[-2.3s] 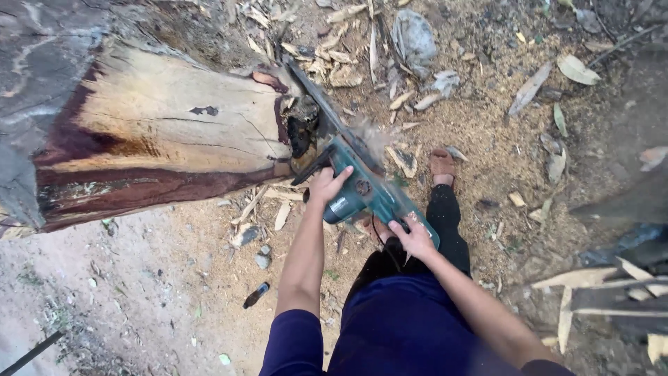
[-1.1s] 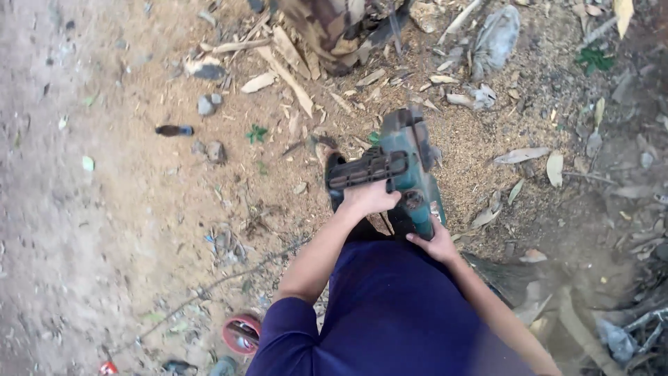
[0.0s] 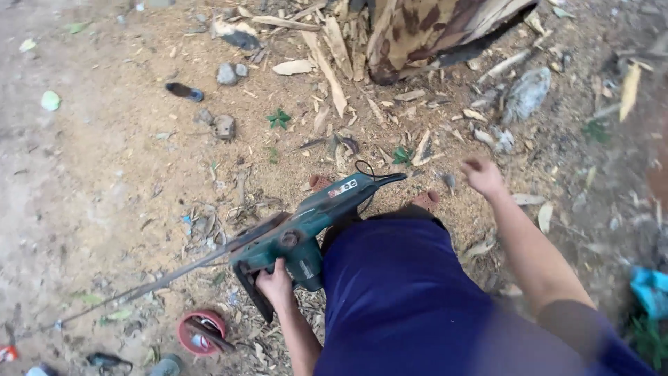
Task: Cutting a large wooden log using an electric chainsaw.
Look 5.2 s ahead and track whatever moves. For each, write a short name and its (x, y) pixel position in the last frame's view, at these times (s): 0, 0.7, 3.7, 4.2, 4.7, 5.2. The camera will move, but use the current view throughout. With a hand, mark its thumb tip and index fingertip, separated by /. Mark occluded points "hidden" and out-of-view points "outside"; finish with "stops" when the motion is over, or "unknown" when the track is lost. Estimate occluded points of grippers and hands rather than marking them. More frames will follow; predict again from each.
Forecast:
teal electric chainsaw: (284, 244) (195, 219) outside outside outside outside
black power cord: (115, 300) (115, 300) (243, 12) outside outside outside
left hand: (278, 256)/(280, 263) (179, 235)/(185, 246) outside outside outside outside
right hand: (461, 165)/(462, 162) (402, 184)/(407, 189) outside outside outside unknown

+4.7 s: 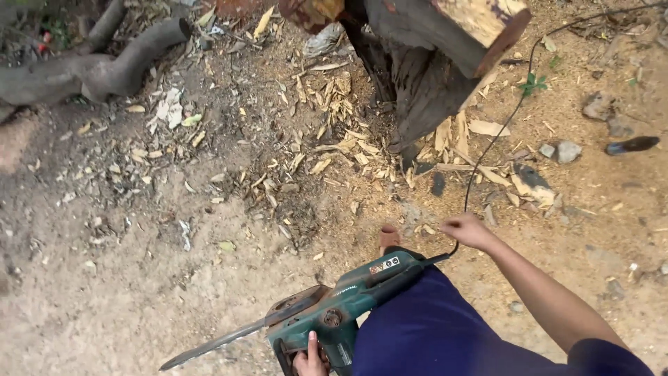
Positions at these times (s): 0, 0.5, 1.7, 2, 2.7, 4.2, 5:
teal electric chainsaw: (330, 315) (312, 264) (361, 267) (465, 308) (579, 252) (582, 226) (577, 221)
black power cord: (491, 144) (564, 86) stops
left hand: (310, 330)/(319, 355) (292, 270)/(295, 284) (349, 261)/(337, 263) (469, 318)/(449, 305) (612, 270)/(569, 265) (617, 240)/(568, 239) (610, 236)/(561, 232)
right hand: (438, 229)/(437, 223) (403, 331)/(368, 342) (383, 330)/(394, 305) outside/(489, 365) (599, 333)/(605, 329) (607, 304)/(605, 298) (603, 301)/(603, 296)

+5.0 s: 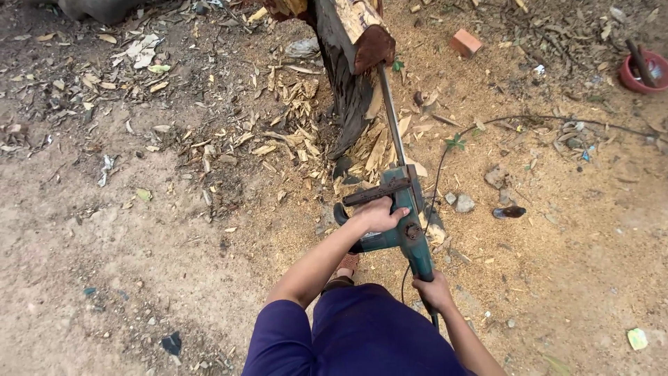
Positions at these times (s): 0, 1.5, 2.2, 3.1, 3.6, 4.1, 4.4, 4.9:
teal electric chainsaw: (406, 209) (406, 207) (400, 214) (395, 210) (389, 210) (388, 208) (388, 210) (385, 214)
left hand: (409, 210)/(389, 209) (411, 207)/(393, 209) (401, 214)/(383, 217) (398, 210)/(381, 210) (388, 206)/(374, 209) (386, 205)/(371, 208) (385, 208)/(372, 210) (384, 212)/(370, 216)
right hand: (414, 284)/(415, 281) (416, 279)/(417, 277) (408, 288)/(411, 284) (417, 261)/(403, 277) (408, 262)/(394, 278) (405, 260)/(391, 278) (406, 263)/(392, 279) (404, 266)/(389, 283)

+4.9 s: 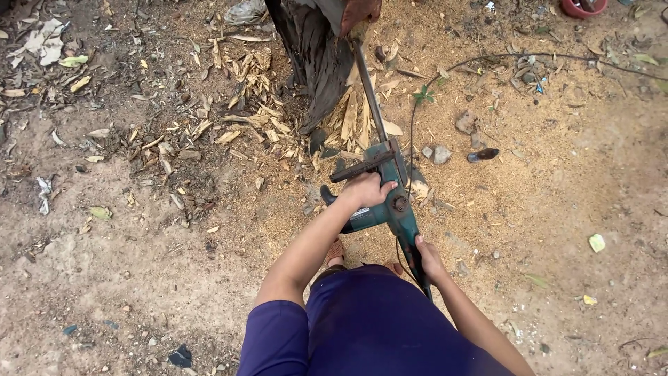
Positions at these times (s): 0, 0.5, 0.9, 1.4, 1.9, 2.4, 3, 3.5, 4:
teal electric chainsaw: (391, 186) (392, 182) (391, 185) (389, 178) (386, 168) (390, 186) stops
left hand: (395, 185)/(377, 191) (394, 176)/(378, 183) (397, 182)/(381, 188) (396, 182)/(377, 187) (392, 167)/(373, 174) (393, 183)/(375, 189) stops
right hand: (418, 233)/(405, 251) (417, 229)/(407, 250) (419, 232)/(408, 253) (416, 228)/(405, 247) (415, 217)/(403, 236) (418, 233)/(406, 253) (415, 234)/(404, 253) (411, 221)/(405, 244) (413, 225)/(411, 238)

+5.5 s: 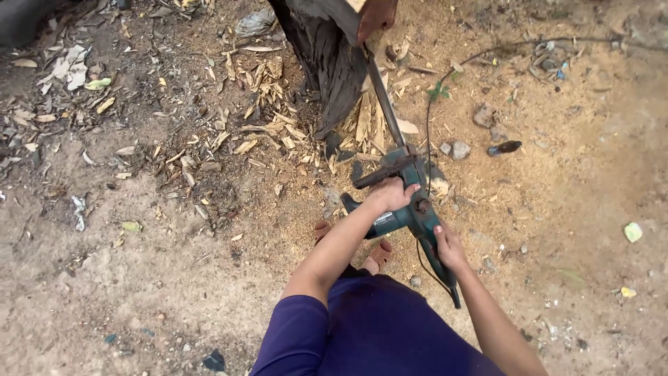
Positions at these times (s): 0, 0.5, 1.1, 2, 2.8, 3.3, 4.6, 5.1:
teal electric chainsaw: (410, 190) (410, 191) (410, 187) (408, 177) (407, 180) (403, 163) (402, 184) (401, 183)
left hand: (420, 189)/(400, 194) (418, 188)/(399, 193) (419, 186)/(400, 192) (414, 172)/(395, 178) (413, 175)/(394, 181) (411, 157)/(392, 163) (409, 180)/(390, 186) (409, 178)/(390, 186)
right hand: (434, 224)/(429, 216) (433, 227)/(429, 218) (433, 223)/(430, 214) (435, 213)/(432, 206) (431, 215)/(429, 208) (432, 199)/(429, 193) (428, 217)/(424, 212) (426, 216)/(423, 212)

